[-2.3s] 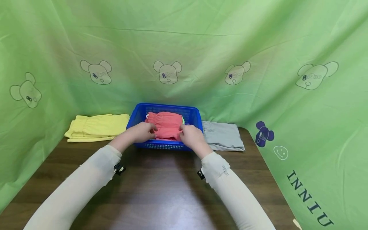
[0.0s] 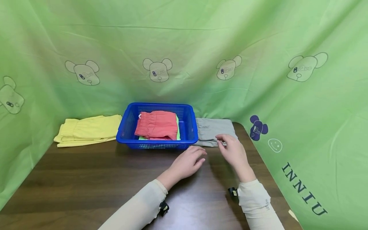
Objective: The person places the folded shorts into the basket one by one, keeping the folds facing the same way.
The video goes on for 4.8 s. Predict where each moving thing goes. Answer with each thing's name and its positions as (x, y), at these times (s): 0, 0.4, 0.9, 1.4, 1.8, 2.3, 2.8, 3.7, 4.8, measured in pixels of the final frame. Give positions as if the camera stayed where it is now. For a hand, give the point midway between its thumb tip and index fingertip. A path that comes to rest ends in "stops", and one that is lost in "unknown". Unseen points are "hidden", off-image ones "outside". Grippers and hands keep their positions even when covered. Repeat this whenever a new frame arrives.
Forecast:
folded gray shorts: (215, 131) (215, 131) (215, 131) (215, 131) (215, 132) (216, 133) (217, 136) (217, 139) (216, 147)
left hand: (210, 158) (214, 154) (217, 149) (217, 147) (213, 144) (215, 149) (218, 153) (216, 154) (217, 160)
right hand: (221, 140) (228, 137) (234, 137) (234, 139) (232, 141) (231, 149) (234, 150) (237, 148) (234, 148)

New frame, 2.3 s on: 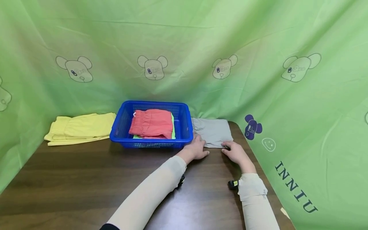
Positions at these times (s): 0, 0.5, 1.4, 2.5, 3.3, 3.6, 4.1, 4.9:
folded gray shorts: (211, 132) (212, 135) (212, 138) (211, 146) (209, 152) (208, 155) (204, 159) (199, 163)
left hand: (211, 148) (213, 152) (211, 153) (212, 159) (215, 167) (213, 169) (208, 173) (198, 177)
right hand: (226, 148) (229, 149) (232, 148) (229, 147) (229, 154) (229, 156) (226, 160) (220, 165)

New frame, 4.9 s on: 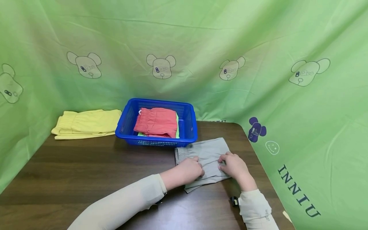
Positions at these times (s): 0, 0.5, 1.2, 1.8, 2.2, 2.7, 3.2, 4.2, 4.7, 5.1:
folded gray shorts: (204, 162) (198, 163) (187, 165) (178, 166) (171, 167) (164, 167) (159, 167) stops
left hand: (202, 177) (192, 178) (179, 179) (168, 177) (158, 177) (149, 176) (141, 173) (150, 172) (148, 162) (143, 158)
right hand: (224, 166) (218, 168) (207, 171) (200, 172) (192, 173) (185, 174) (179, 175) (179, 174) (182, 169) (187, 165)

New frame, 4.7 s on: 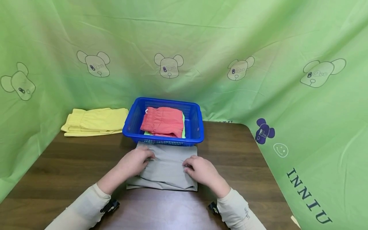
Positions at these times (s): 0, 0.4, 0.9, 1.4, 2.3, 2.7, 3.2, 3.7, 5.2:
left hand: (154, 162) (149, 158) (143, 156) (139, 156) (143, 159) (143, 159) (146, 160) (148, 158) (148, 157)
right hand: (187, 169) (193, 166) (198, 163) (198, 166) (197, 167) (197, 167) (198, 168) (197, 166) (193, 165)

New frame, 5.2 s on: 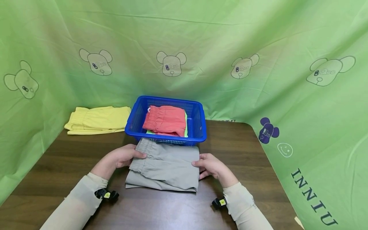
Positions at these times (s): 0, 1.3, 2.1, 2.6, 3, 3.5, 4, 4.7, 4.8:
folded gray shorts: (166, 165) (166, 169) (166, 164) (163, 163) (162, 161) (163, 157) (165, 147) (167, 135) (167, 134)
left hand: (150, 156) (149, 158) (146, 152) (142, 150) (140, 149) (140, 145) (141, 136) (144, 125) (145, 124)
right hand: (195, 164) (198, 165) (200, 159) (198, 156) (199, 155) (200, 151) (202, 142) (203, 132) (204, 131)

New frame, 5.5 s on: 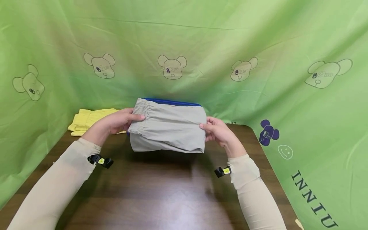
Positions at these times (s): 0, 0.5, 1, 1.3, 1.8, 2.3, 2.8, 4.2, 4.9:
folded gray shorts: (168, 127) (168, 119) (167, 111) (168, 107) (168, 106) (168, 110) (167, 114) (167, 120) (168, 121)
left hand: (148, 116) (148, 108) (148, 99) (149, 95) (151, 95) (151, 99) (151, 104) (151, 114) (150, 113)
right hand: (203, 124) (202, 117) (201, 109) (200, 106) (199, 105) (197, 108) (196, 113) (196, 119) (198, 122)

